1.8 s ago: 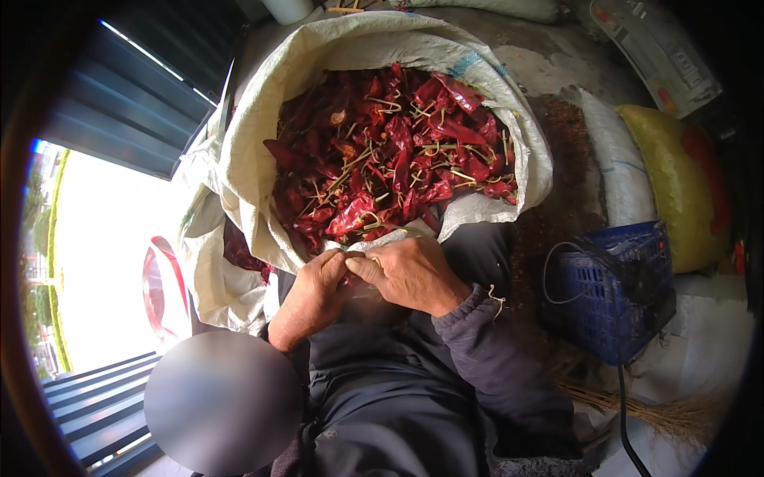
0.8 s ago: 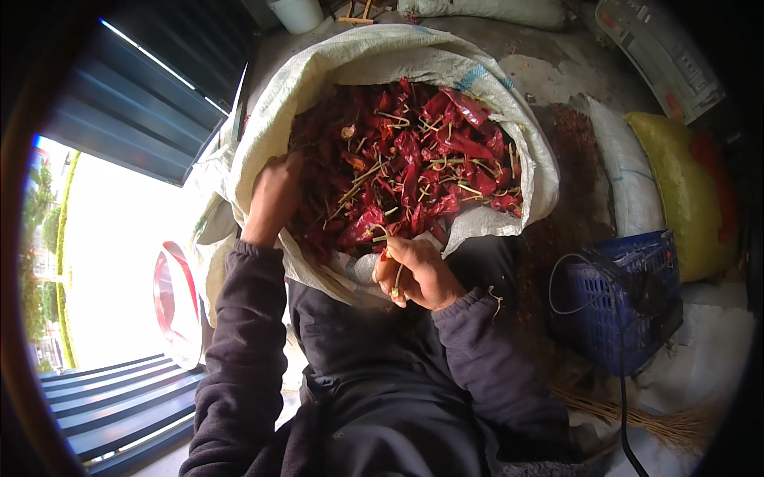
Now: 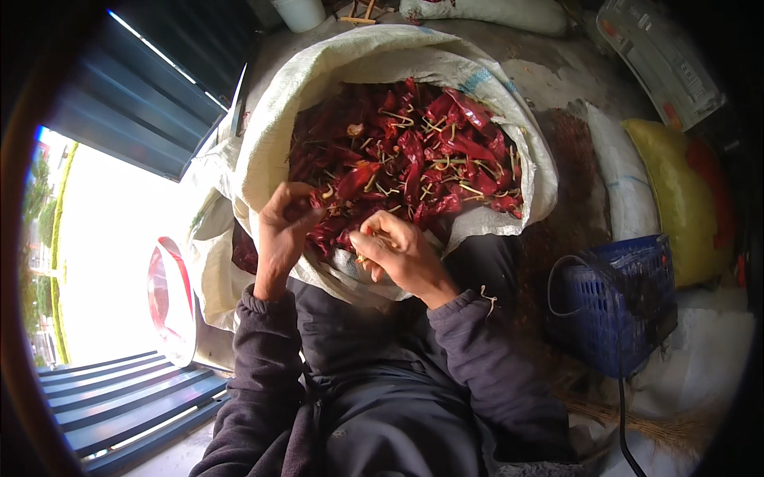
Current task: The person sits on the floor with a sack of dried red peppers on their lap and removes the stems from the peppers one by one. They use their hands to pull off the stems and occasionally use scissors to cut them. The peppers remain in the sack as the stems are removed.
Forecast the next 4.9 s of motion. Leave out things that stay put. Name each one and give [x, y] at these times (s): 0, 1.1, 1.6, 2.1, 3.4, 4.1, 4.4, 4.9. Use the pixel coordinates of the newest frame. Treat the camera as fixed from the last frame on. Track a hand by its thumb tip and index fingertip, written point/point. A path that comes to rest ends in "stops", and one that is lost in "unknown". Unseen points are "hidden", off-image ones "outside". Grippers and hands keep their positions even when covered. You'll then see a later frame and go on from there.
handful of dried red peppers: [303, 206] [324, 249] hidden hidden [348, 277] [326, 248] [337, 264] hidden
small bunch of pepper stems: [368, 253] [407, 238] [371, 255] hidden hidden hidden hidden hidden
left hand: [322, 211]/[314, 198] [343, 247]/[338, 246] [335, 183]/[323, 171] [341, 240]/[333, 237] [369, 278]/[366, 278] [343, 237]/[343, 234] [348, 245]/[354, 239] [345, 272]/[346, 262]
right hand: [352, 238]/[360, 244] [420, 201]/[416, 238] [376, 246]/[367, 247] [379, 235]/[376, 253] [384, 243]/[388, 278] [361, 255]/[368, 250] [354, 264]/[363, 261] [357, 273]/[361, 266]

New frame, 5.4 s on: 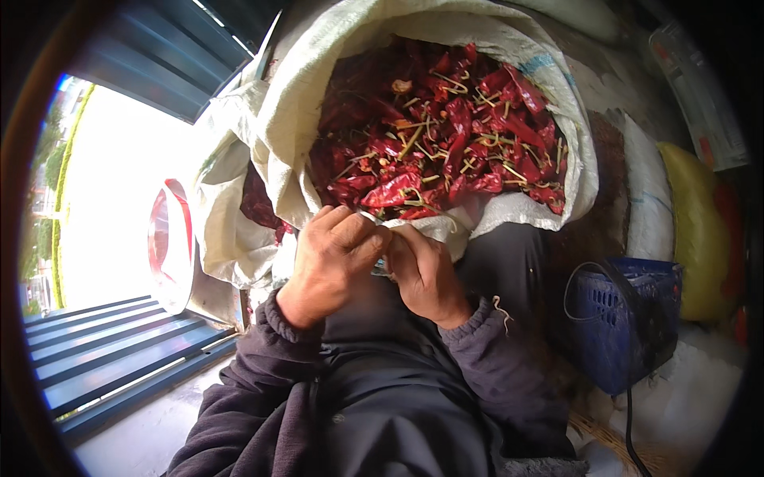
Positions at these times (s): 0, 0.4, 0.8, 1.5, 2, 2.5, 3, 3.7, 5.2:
large white woven sack of dried red peppers: [430, 124] [430, 124] [430, 124] [432, 132] [447, 124] [451, 110] [444, 113] [449, 118] [448, 129]
left hand: [375, 257]/[384, 239] [358, 287]/[372, 272] [232, 207]/[209, 201] [370, 241]/[379, 226] [344, 184]/[349, 171] [305, 143]/[306, 128] [349, 190]/[358, 174] [333, 262]/[353, 235] [411, 168]/[405, 114]
right hand: [388, 248]/[385, 246] [384, 256]/[381, 260] [383, 296]/[390, 297] [432, 237]/[416, 242] [402, 180]/[403, 178] [319, 176]/[335, 161] [374, 240]/[407, 182] [386, 284]/[401, 259] [344, 282]/[341, 276]

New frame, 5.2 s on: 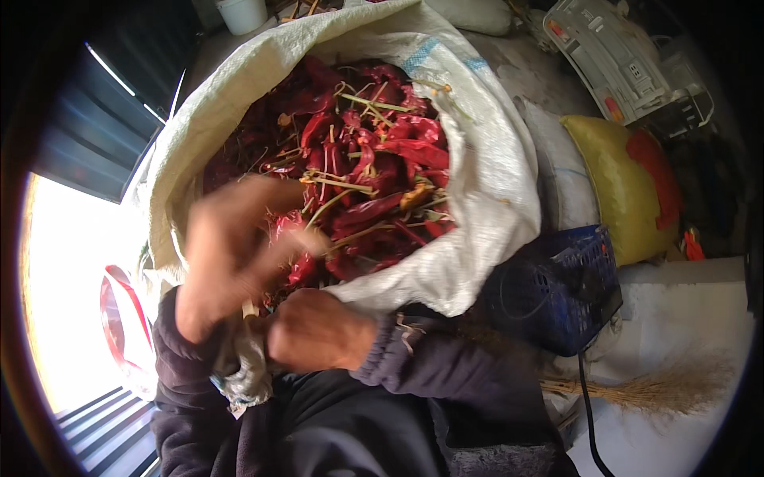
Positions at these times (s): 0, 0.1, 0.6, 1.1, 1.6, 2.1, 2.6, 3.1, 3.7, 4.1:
large white woven sack of dried red peppers: [344, 173] [346, 160] [338, 159] [331, 186] [338, 168] [432, 208] [450, 217] [357, 192] [329, 206] [344, 197]
left hand: [308, 239]/[294, 190] [403, 298]/[398, 249] [207, 126]/[210, 92] [392, 326]/[404, 315] outside/[549, 322] [498, 141]/[471, 82] [488, 163]/[497, 138] [438, 49]/[443, 27] [301, 102]/[297, 71] [321, 92]/[320, 73]
right hand: [286, 339]/[282, 335] [276, 347]/[260, 334] [231, 378]/[237, 367] [399, 263]/[433, 236] unknown

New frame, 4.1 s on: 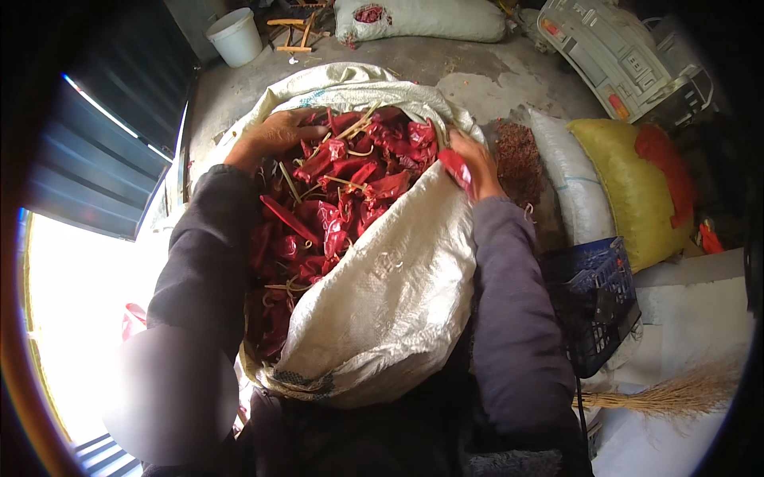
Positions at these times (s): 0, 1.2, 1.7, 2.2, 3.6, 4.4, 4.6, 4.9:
handful of dried red peppers: hidden hidden [328, 333] [330, 351] hidden [299, 290] [285, 257] [287, 273]
left hand: [323, 135]/[321, 112] [286, 296]/[261, 270] [333, 342]/[327, 306] [350, 368]/[347, 327] [296, 176]/[279, 164] [337, 310]/[325, 268] [320, 257]/[311, 237] [298, 195]/[297, 182]
right hand: [449, 146]/[452, 136] [344, 320]/[346, 290] [331, 349]/[355, 343] [332, 363]/[354, 353] [365, 275]/[337, 303] [338, 303]/[332, 299] [339, 296]/[333, 298] [343, 287]/[332, 299]

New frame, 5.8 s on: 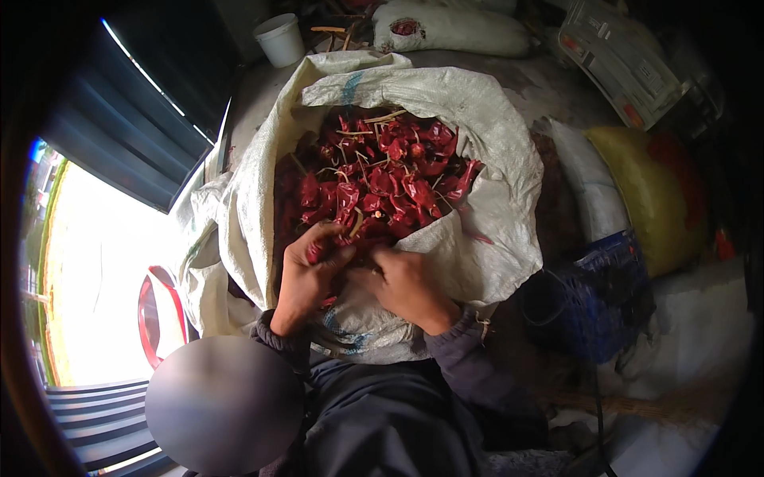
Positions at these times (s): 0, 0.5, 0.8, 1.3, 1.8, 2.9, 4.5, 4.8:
handful of dried red peppers: [320, 250] [346, 280] [342, 273] [339, 253] hidden [351, 279] [293, 252] [277, 255]
left hand: [353, 251]/[349, 232] [356, 282]/[368, 257] [372, 279]/[369, 260] [370, 256]/[366, 246] [340, 199]/[334, 188] [362, 278]/[363, 253] [313, 246]/[308, 240] [302, 250]/[295, 237]
right hand: [354, 265]/[371, 263] [360, 271]/[382, 276] [367, 251]/[373, 270] [383, 228]/[389, 264] [394, 213]/[373, 215] [366, 258]/[390, 269] [412, 221]/[393, 237] [357, 246]/[358, 227]

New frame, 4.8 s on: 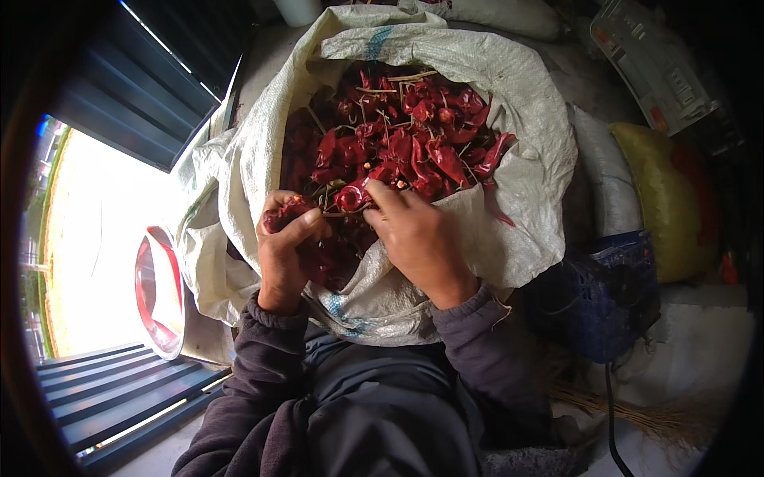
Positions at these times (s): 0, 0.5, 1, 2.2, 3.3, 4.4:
handful of dried red peppers: [289, 215] [301, 234] [341, 241] hidden [209, 269] hidden
bunch of pepper stems with a long pale stalk: hidden hidden hidden [441, 269] [405, 243] [403, 270]
left hand: [318, 211]/[311, 195] [339, 229]/[336, 216] [377, 239]/[367, 244] [389, 293]/[389, 266] [189, 240]/[195, 234] [365, 281]/[360, 259]
right hand: [379, 210]/[383, 190] [393, 193]/[403, 194] [377, 221]/[385, 200] [405, 263]/[424, 274] [408, 218]/[382, 229] [367, 258]/[383, 285]

